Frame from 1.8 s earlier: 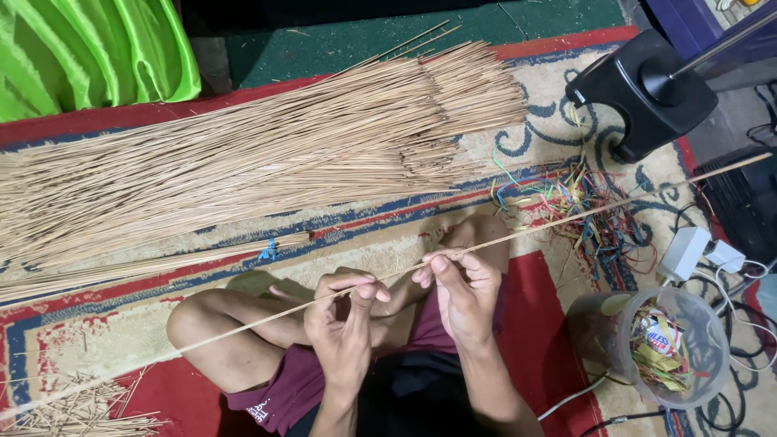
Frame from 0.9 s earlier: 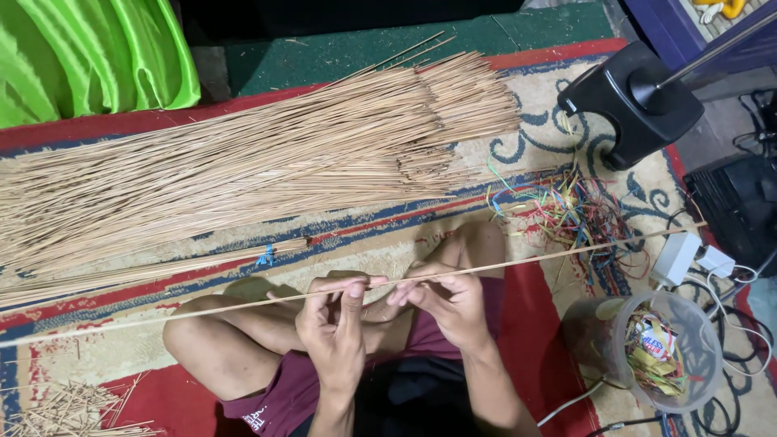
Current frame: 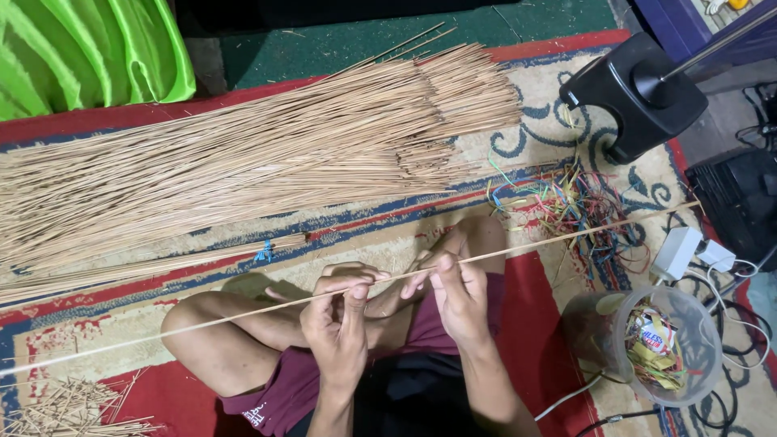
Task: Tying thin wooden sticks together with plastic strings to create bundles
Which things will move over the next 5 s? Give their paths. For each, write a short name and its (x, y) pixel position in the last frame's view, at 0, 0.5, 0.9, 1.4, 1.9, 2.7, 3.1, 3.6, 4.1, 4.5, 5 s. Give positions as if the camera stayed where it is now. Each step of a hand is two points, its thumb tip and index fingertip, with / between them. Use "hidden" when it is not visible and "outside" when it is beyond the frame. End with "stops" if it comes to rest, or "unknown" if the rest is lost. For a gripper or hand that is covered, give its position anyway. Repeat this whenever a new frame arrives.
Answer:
long thin wooden stick: (340, 291) (372, 279) (360, 280) (345, 281) (379, 266) (313, 276) (312, 276) (296, 277) (295, 278) (285, 286) (274, 296)
left hand: (361, 284)/(368, 283) (355, 279)/(351, 279) (362, 277)/(342, 284) (356, 277)/(336, 282) (354, 270)/(337, 269) (354, 266)/(338, 269) (332, 267)/(319, 274) (347, 267)/(338, 269) (327, 267)/(318, 275) (353, 272)/(340, 276) (366, 277)/(353, 280)
right hand: (444, 260)/(413, 283) (439, 280)/(402, 269) (398, 285)/(390, 287) (433, 263)/(408, 269) (429, 257)/(427, 246) (422, 251)/(417, 234) (418, 273)/(408, 262) (439, 258)/(427, 242) (423, 268)/(413, 259) (426, 263)/(414, 259) (434, 263)/(427, 258)

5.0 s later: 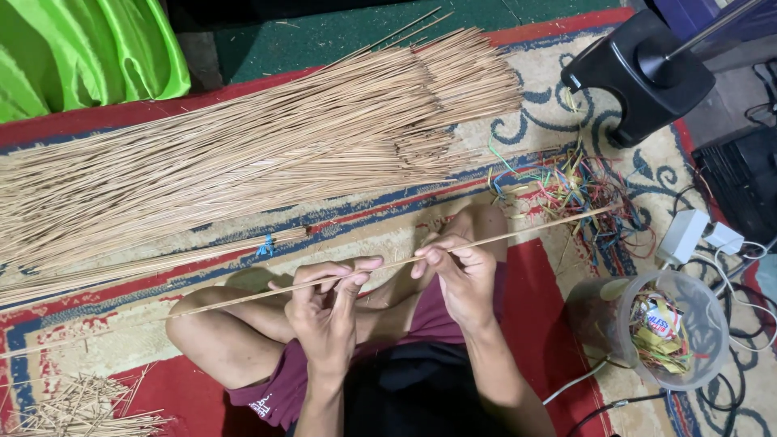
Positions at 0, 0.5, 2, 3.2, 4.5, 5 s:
long thin wooden stick: (267, 294) (260, 287) (221, 286) (163, 302) (169, 333) (164, 319)
left hand: (360, 272)/(346, 275) (362, 268)/(363, 264) (334, 266)/(332, 262) (326, 263)/(328, 256) (356, 267)/(354, 270) (359, 264)/(356, 259)

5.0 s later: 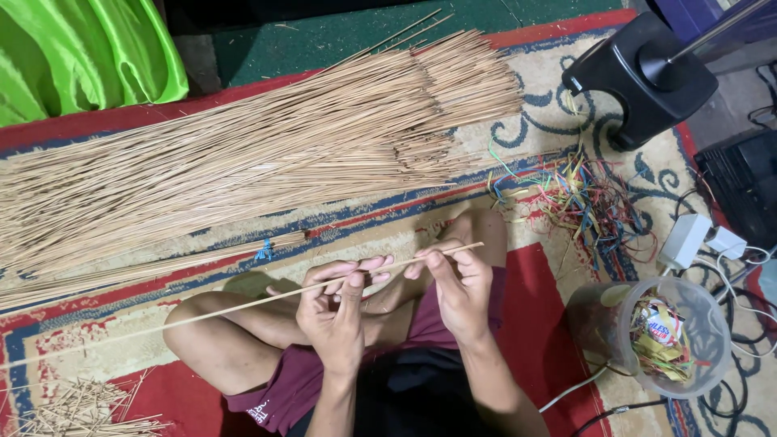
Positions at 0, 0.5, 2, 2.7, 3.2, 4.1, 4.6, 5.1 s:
long thin wooden stick: (158, 329) (154, 333) (180, 334) (185, 331) (190, 353) (187, 335) stops
left hand: (356, 273)/(353, 268) (385, 275)/(351, 264) (363, 283)/(377, 288) (368, 279)/(382, 284) (380, 285)/(391, 286) (379, 283)/(390, 286) (369, 280)/(378, 282) (378, 286)/(392, 288)
right hand: (430, 255)/(420, 256) (427, 256)/(419, 262) (420, 283)/(417, 277) (468, 270)/(417, 270) (426, 275)/(425, 275) (424, 275)/(427, 281) (416, 284)/(412, 272) (425, 285)/(423, 283)

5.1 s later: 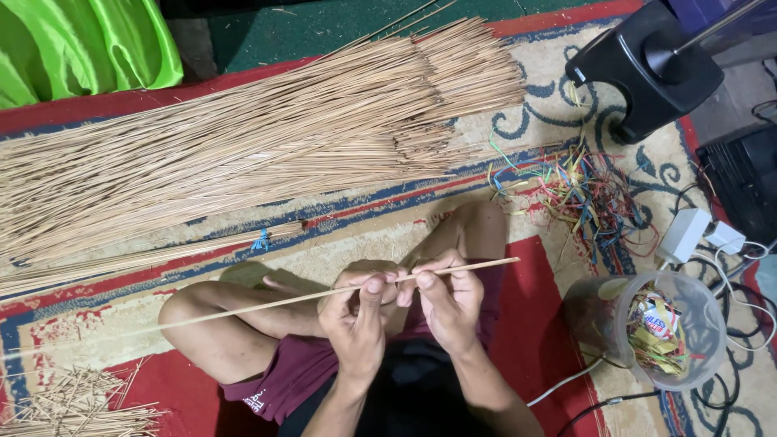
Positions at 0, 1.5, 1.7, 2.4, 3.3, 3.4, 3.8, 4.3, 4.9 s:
long thin wooden stick: (182, 323) (205, 388) (210, 381) (211, 341) (188, 333) (195, 351) (176, 319) (178, 329) (193, 346)
left hand: (376, 278)/(390, 280) (355, 294)/(372, 282) (358, 286)/(374, 278) (349, 283)/(366, 272) (357, 271)/(370, 270) (375, 277)/(386, 273) (336, 268)/(353, 266) (351, 274)/(365, 271) (355, 281)/(369, 277)
right hand: (423, 278)/(422, 276) (426, 243)/(417, 254) (434, 242)/(421, 252) (414, 272)/(411, 285) (416, 249)/(411, 257) (431, 235)/(423, 249) (408, 258)/(397, 262) (418, 252)/(414, 259) (448, 258)/(404, 263)

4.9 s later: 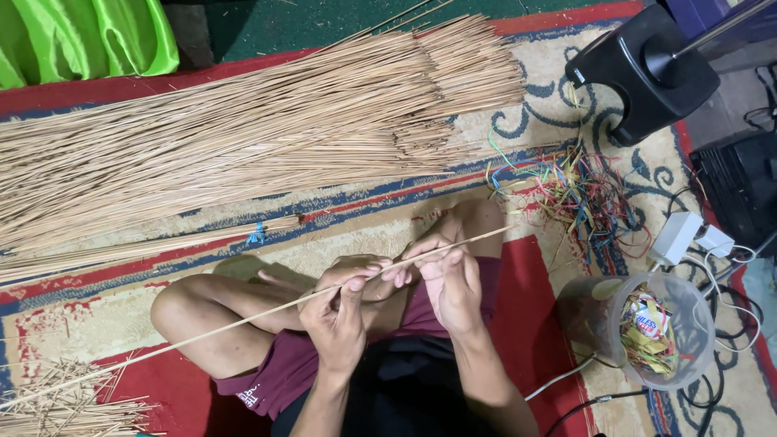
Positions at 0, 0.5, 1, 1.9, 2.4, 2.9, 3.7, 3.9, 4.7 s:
long thin wooden stick: (192, 340) (223, 392) (211, 336) (208, 318) (213, 375) (210, 366) (215, 384) (213, 371) (193, 342)
right hand: (452, 255)/(407, 259) (420, 242)/(402, 266) (407, 269)/(395, 285) (459, 262)/(430, 268) (415, 255)/(405, 270) (412, 266)/(402, 275) (425, 255)/(413, 265) (415, 270)/(407, 280) (438, 243)/(427, 254)

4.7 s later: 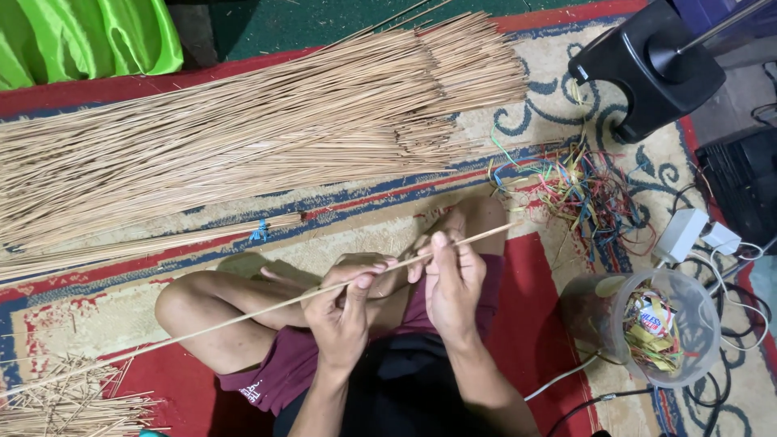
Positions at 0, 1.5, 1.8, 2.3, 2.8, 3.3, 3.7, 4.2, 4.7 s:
long thin wooden stick: (194, 334) (183, 309) (182, 299) (158, 287) (161, 316) (128, 297) (120, 300) (101, 260) (102, 286)
left hand: (367, 273)/(380, 270) (341, 266)/(359, 261) (375, 266)/(348, 259) (348, 263)/(322, 274) (369, 272)/(346, 279) (329, 257)/(316, 267) (322, 251)/(344, 253) (329, 254)/(349, 253) (332, 267)/(348, 266)
right hand: (438, 238)/(427, 249) (403, 265)/(413, 221) (429, 249)/(414, 247) (432, 261)/(406, 267) (469, 240)/(434, 262) (434, 258)/(428, 265) (422, 244)/(421, 226) (384, 264)/(379, 255) (406, 246)/(400, 245)

